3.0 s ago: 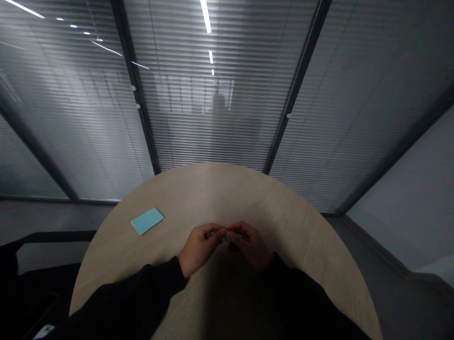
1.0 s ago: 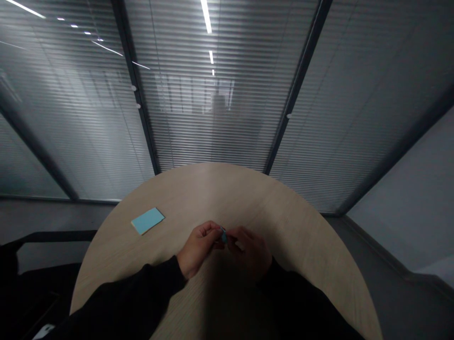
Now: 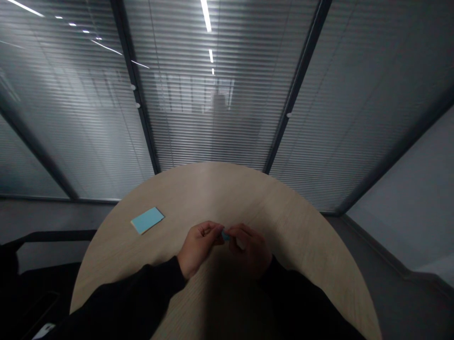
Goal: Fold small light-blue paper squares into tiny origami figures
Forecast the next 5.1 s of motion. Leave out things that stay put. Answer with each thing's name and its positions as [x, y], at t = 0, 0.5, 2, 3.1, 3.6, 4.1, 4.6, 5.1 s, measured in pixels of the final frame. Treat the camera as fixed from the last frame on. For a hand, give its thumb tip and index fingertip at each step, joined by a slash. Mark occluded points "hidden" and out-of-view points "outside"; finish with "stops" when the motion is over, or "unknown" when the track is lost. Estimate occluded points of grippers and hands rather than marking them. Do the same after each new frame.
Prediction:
left hand: [224, 226]/[224, 232] [226, 229]/[227, 233] [227, 232]/[228, 236] [225, 227]/[224, 234] [228, 234]/[228, 234] [225, 230]/[224, 235] [226, 233]/[225, 239] [228, 236]/[226, 253]
right hand: [232, 237]/[223, 238] [228, 234]/[228, 236] [229, 235]/[227, 239] [227, 235]/[227, 239] [226, 238]/[227, 240] [229, 231]/[229, 237] [229, 233]/[229, 240] [227, 234]/[230, 246]

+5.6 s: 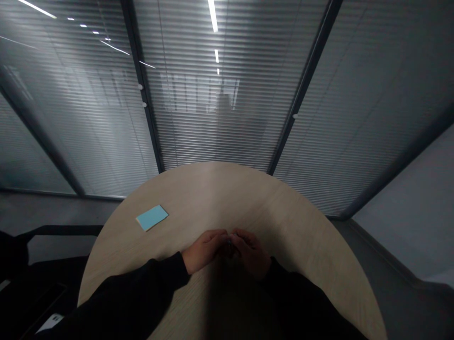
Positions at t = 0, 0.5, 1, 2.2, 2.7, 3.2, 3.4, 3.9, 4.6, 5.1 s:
small folded light-blue paper: hidden hidden hidden [231, 232] [236, 236] [231, 227] [228, 226] [226, 224] [229, 228] [231, 230]
left hand: [232, 234]/[230, 249] [231, 233]/[226, 247] [233, 235]/[230, 249] [226, 232]/[224, 237] [232, 236]/[230, 242] [227, 226]/[225, 234] [226, 224]/[226, 231] [223, 222]/[227, 226] [228, 229]/[235, 233] [229, 234]/[236, 230]
right hand: [230, 234]/[233, 249] [232, 230]/[235, 245] [232, 232]/[237, 247] [249, 225]/[251, 230] [229, 239]/[232, 244] [233, 232]/[236, 227] [235, 227]/[232, 226] [233, 229]/[229, 225] [231, 233]/[229, 229] [231, 234]/[232, 226]

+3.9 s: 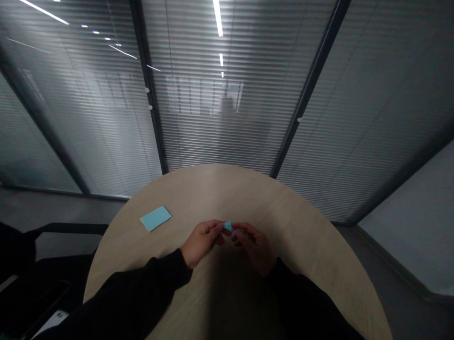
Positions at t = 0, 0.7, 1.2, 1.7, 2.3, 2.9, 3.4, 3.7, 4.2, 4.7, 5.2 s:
small folded light-blue paper: [228, 227] [232, 231] [233, 233] [233, 232] [238, 231] [237, 232] stops
left hand: [226, 225]/[230, 229] [231, 231]/[237, 236] [232, 237]/[239, 233] [232, 236]/[238, 235] [230, 242]/[240, 229] [230, 237]/[238, 232] [231, 237]/[238, 238] [231, 237]/[237, 236] [230, 236]/[236, 240] [232, 236]/[234, 241] [231, 235]/[237, 238]
right hand: [236, 231]/[232, 227] [234, 236]/[232, 232] [233, 237]/[234, 229] [234, 236]/[234, 234] [234, 235]/[236, 232] [235, 235]/[236, 235] [234, 236]/[233, 236] [234, 235]/[234, 237] [235, 234]/[233, 234] [235, 236]/[233, 237] [234, 237]/[234, 239]

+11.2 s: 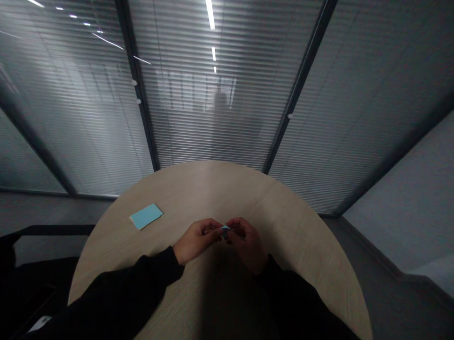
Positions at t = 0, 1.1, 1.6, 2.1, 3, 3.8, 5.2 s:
left hand: [225, 231]/[225, 232] [221, 226]/[225, 226] [224, 232]/[226, 228] [222, 229]/[224, 225] [222, 227]/[223, 222] [224, 231]/[224, 223] [226, 236]/[224, 233]

